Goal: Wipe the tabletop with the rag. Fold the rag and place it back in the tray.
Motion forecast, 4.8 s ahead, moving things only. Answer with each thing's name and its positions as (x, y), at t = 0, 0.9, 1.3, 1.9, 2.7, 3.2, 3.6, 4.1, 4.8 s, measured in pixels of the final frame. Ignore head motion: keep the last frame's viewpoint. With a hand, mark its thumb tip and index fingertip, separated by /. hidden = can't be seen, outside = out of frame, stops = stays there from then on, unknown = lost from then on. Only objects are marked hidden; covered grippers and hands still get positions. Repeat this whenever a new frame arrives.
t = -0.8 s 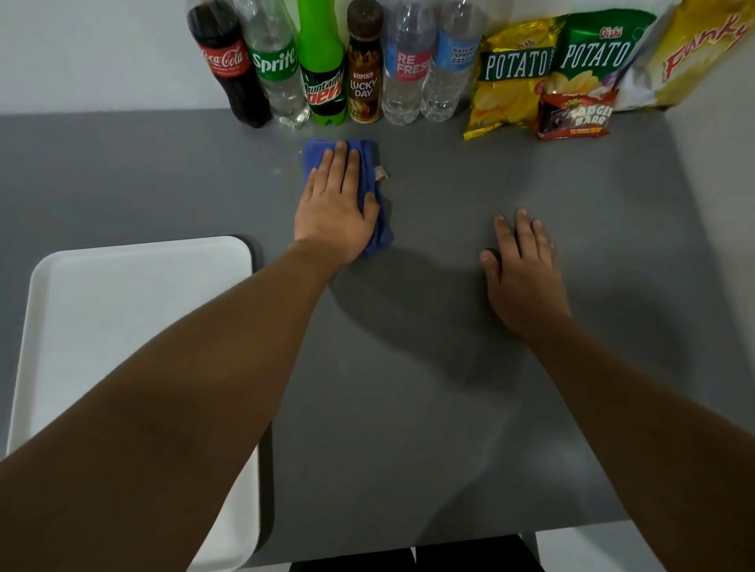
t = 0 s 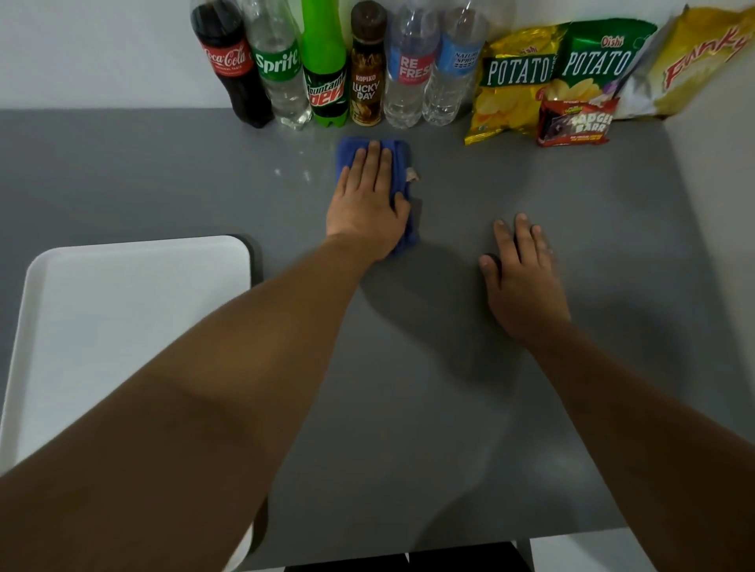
blue rag: (376, 193) (359, 191) (303, 198) (338, 183) (356, 239) (358, 240) (402, 231) (419, 284) (338, 448)
left hand: (398, 191)/(379, 150) (380, 189)/(361, 148) (324, 194)/(288, 158) (362, 181)/(337, 140) (343, 224)/(306, 203) (356, 218)/(338, 213) (404, 221)/(388, 222) (411, 289)/(410, 276) (282, 447)/(264, 417)
right hand: (488, 257)/(506, 223) (489, 257)/(506, 223) (488, 258)/(506, 226) (489, 258)/(506, 226) (490, 256)/(504, 224) (487, 266)/(498, 251) (444, 259)/(447, 271) (465, 305)/(457, 289) (403, 418)/(404, 415)

